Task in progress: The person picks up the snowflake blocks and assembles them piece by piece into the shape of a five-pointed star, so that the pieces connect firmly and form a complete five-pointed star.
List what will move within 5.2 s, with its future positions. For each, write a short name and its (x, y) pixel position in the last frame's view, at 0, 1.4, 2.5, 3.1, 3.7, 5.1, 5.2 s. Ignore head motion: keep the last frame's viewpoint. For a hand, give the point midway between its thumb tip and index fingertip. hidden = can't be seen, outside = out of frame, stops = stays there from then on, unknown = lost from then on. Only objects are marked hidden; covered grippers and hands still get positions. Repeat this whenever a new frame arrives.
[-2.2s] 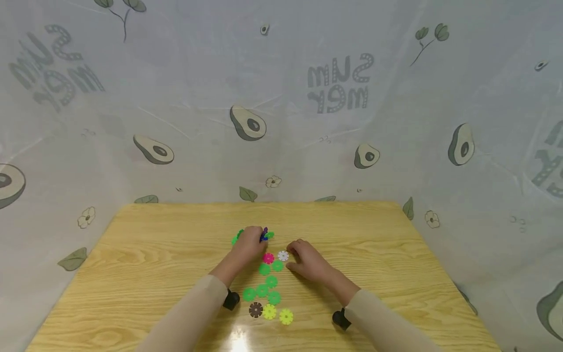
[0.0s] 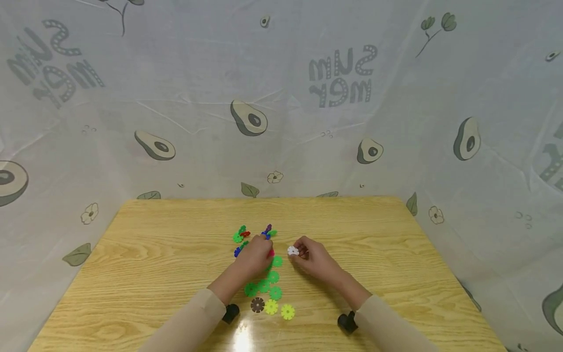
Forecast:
white snowflake block: (293, 251) (288, 247) (285, 247) (284, 245) (276, 239) (276, 233) (276, 233)
pink snowflake block: (271, 252) (274, 249) (275, 248) (274, 246) (267, 242) stops
green snowflake block: (277, 262) (277, 262) (277, 262) (277, 262) (277, 262) (288, 246) (288, 244)
left hand: (275, 255) (282, 251) (281, 247) (281, 244) (272, 241) stops
right hand: (298, 253) (291, 250) (287, 250) (287, 247) (294, 261) (290, 248) (289, 246)

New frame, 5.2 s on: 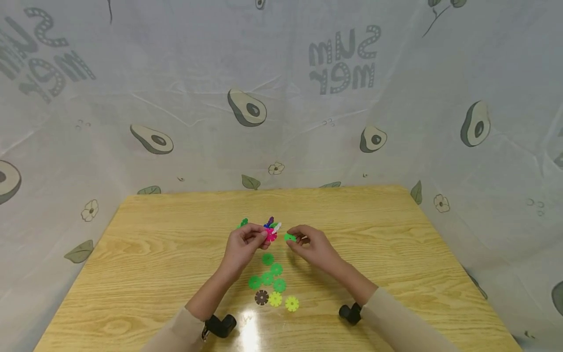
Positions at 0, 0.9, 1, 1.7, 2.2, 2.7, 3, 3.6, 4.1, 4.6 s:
white snowflake block: (277, 227) (276, 225) (276, 225) (278, 228) (277, 228) (278, 225) (281, 224) (282, 215) (286, 217) (291, 220)
pink snowflake block: (271, 235) (269, 233) (268, 233) (269, 234) (269, 234) (269, 230) (271, 230) (273, 221) (276, 223) (283, 225)
left hand: (272, 234) (272, 230) (272, 230) (273, 232) (274, 232) (273, 228) (276, 228) (274, 215) (283, 226) (289, 228)
right hand: (291, 240) (285, 236) (284, 236) (285, 237) (283, 238) (283, 234) (284, 234) (285, 226) (289, 226) (296, 230)

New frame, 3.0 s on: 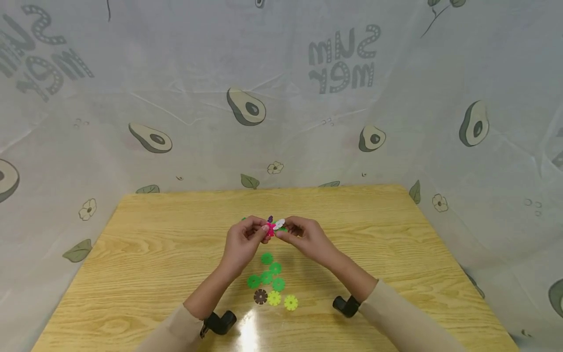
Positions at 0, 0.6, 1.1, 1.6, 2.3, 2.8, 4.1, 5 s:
white snowflake block: (280, 224) (282, 215) (285, 217) (290, 220) (290, 230) (290, 232) stops
pink snowflake block: (270, 230) (272, 221) (276, 222) (283, 224) (283, 236) stops
green snowflake block: (283, 229) hidden hidden hidden (293, 235) stops
yellow snowflake block: (291, 302) (291, 302) (291, 302) (291, 302) (291, 302) (292, 303) (299, 248) (296, 241)
left hand: (275, 228) (273, 214) (282, 226) (289, 228) (290, 241) (289, 244) (273, 262) (283, 255)
right hand: (283, 233) (284, 225) (288, 226) (295, 229) (297, 303) (294, 306) (303, 250) (300, 243)

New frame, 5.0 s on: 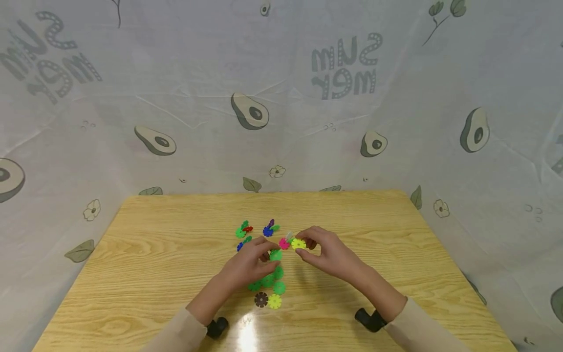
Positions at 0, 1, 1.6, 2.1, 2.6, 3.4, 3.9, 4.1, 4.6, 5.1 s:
yellow snowflake block: (298, 244) (295, 243) (292, 244) (290, 247) (288, 244) (265, 221) (266, 220) (267, 220) stops
green snowflake block: (275, 255) (281, 243) (280, 244) (278, 247) (277, 244) (256, 225) (257, 225) (259, 226) (261, 227) (264, 228)
green snowflake block: (277, 272) (277, 272) (277, 272) (277, 272) (277, 272) (277, 272) (277, 272) (278, 273) (282, 246) (279, 230)
left hand: (285, 258) (288, 242) (287, 245) (285, 247) (283, 245) (261, 224) (262, 224) (263, 224) (265, 225) (268, 227)
right hand: (301, 246) (297, 246) (294, 248) (291, 250) (288, 248) (290, 270) (281, 272) (281, 274) (285, 247) (281, 231)

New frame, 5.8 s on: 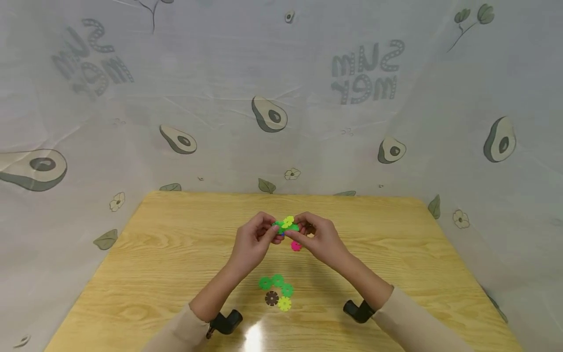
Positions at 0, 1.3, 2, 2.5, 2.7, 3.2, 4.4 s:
yellow snowflake block: (288, 222) (288, 216) (275, 211) (277, 212) (280, 214) (279, 216) (281, 222)
green snowflake block: (280, 227) (280, 222) (268, 219) (270, 220) (272, 220) (272, 225) (274, 230)
green snowflake block: (292, 229) (292, 224) (278, 219) (279, 220) (281, 223) (282, 225) (283, 230)
green snowflake block: (288, 290) (288, 290) (288, 290) (287, 292) (286, 292) (294, 261) (294, 229)
left hand: (284, 227) (285, 223) (273, 218) (275, 219) (276, 220) (278, 220) (280, 225)
right hand: (293, 230) (294, 227) (293, 286) (293, 293) (291, 293) (298, 263) (298, 232)

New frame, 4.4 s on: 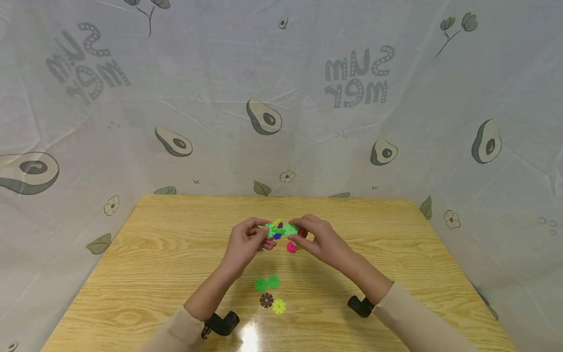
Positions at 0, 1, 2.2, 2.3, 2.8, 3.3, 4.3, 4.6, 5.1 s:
pink snowflake block: (292, 246) (292, 246) (292, 246) (292, 246) (292, 246) (295, 245) (309, 239) (307, 235) (301, 230)
green snowflake block: (301, 244) (301, 244) (301, 244) (301, 244) (301, 244) (302, 242) (300, 233) (299, 229) (294, 225)
yellow snowflake block: (277, 223) (276, 224) (270, 217) (269, 216) (262, 219) stops
green snowflake block: (270, 231) (269, 232) (261, 225) (260, 223) stops
green snowflake block: (279, 231) (278, 230) hidden hidden (265, 227) hidden hidden hidden hidden
green snowflake block: (289, 230) (290, 230) (283, 224) stops
right hand: (294, 233) (294, 235) (287, 227) (290, 226) (304, 254) (302, 245) (302, 238) (300, 234) (297, 229)

